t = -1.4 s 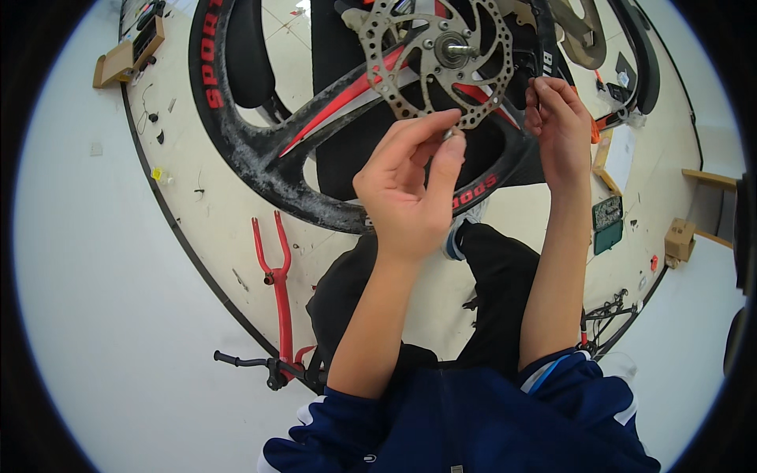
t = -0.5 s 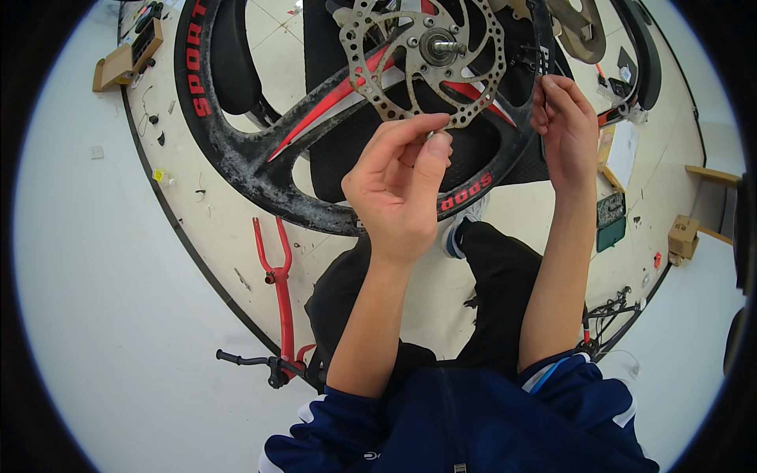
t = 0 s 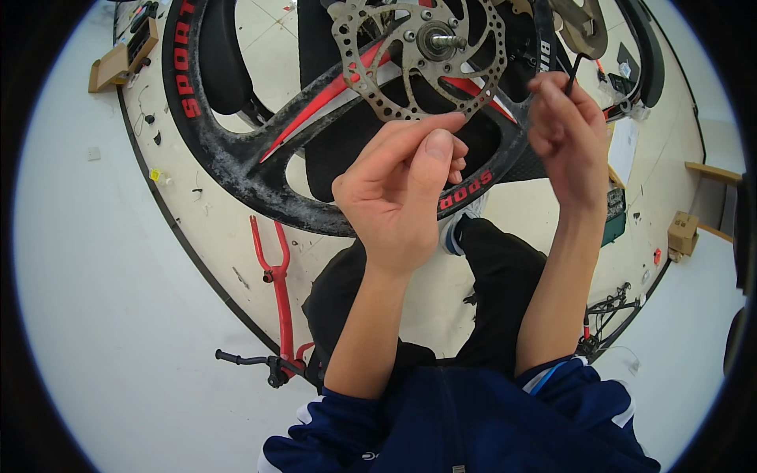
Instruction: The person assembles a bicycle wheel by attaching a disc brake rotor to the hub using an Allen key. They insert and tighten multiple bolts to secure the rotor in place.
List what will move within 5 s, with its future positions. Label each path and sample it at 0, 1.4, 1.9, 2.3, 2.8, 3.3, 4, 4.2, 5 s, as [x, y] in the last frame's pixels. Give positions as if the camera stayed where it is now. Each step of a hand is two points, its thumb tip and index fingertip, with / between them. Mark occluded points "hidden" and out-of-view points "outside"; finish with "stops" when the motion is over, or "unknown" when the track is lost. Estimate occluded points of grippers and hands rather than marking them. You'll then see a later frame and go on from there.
black L-shaped Allen key: [572, 76] [545, 104] [566, 115] [572, 121] [577, 124] [576, 123] [569, 121] stops
left hand: [438, 139]/[451, 116] [460, 147]/[470, 128] [466, 142]/[489, 140] [423, 145]/[493, 148] [424, 150]/[494, 163] [437, 154]/[489, 162] [448, 166]/[493, 156] [441, 161]/[495, 154] [450, 158]/[509, 158]
right hand: [549, 91]/[533, 88] [480, 136]/[470, 128] [507, 141]/[496, 143] [516, 143]/[500, 145] [522, 148]/[501, 150] [508, 159]/[505, 152] [515, 162]/[502, 152] [517, 160]/[504, 150] [537, 153]/[504, 148]

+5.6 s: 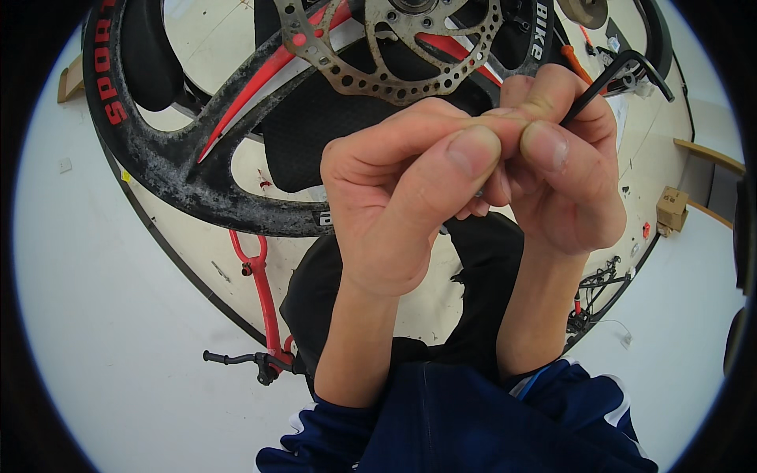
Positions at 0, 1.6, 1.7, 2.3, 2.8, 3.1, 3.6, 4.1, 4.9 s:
black L-shaped Allen key: [595, 88] [530, 79] [503, 85] [459, 90] [448, 84] [447, 80] [439, 84] [557, 73] [548, 65]
left hand: [430, 145]/[511, 135] [418, 94]/[452, 65] [413, 96]/[449, 62] [430, 104]/[440, 72] [425, 104]/[428, 76] [425, 105]/[427, 72] [418, 113]/[424, 80] [407, 118]/[449, 75] [411, 134]/[449, 104]
right hand: [554, 136]/[509, 128] [559, 80]/[529, 174] [532, 90]/[510, 180] [471, 103]/[475, 180] [464, 95]/[471, 174] [463, 92]/[467, 172] [455, 94]/[458, 180] [555, 73]/[559, 172] [560, 63]/[564, 154]

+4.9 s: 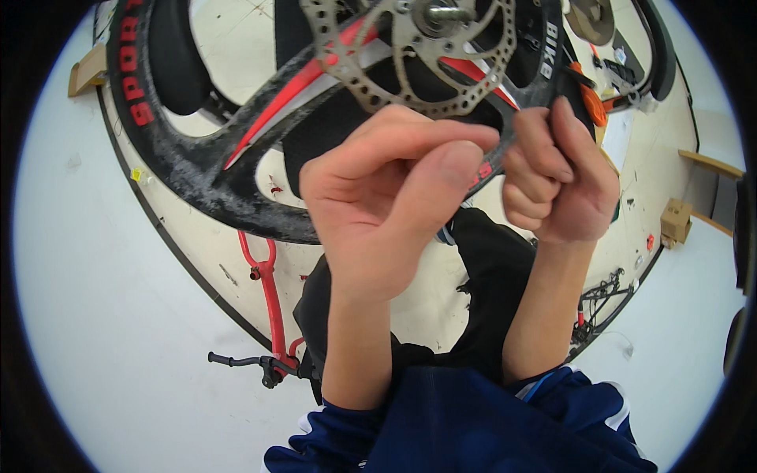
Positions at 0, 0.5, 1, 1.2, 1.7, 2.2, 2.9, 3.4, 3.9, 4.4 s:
black L-shaped Allen key: [558, 90] [585, 92] hidden hidden hidden [573, 79] [627, 86] [617, 84] stops
left hand: [437, 154]/[470, 127] [515, 243]/[521, 215] [501, 242]/[511, 209] [492, 231]/[501, 196] [516, 225]/[528, 200] [571, 74]/[574, 78] [557, 91]/[581, 98] [565, 95]/[584, 93] [565, 98]/[584, 99] [569, 105]/[587, 102]
right hand: [569, 88]/[570, 172] [593, 92]/[592, 139] [591, 93]/[591, 133] [593, 96]/[590, 136] [571, 96]/[571, 141] [571, 87]/[553, 108] [603, 97]/[573, 75] [604, 98]/[567, 77] [605, 102]/[573, 84] [605, 101]/[572, 88]

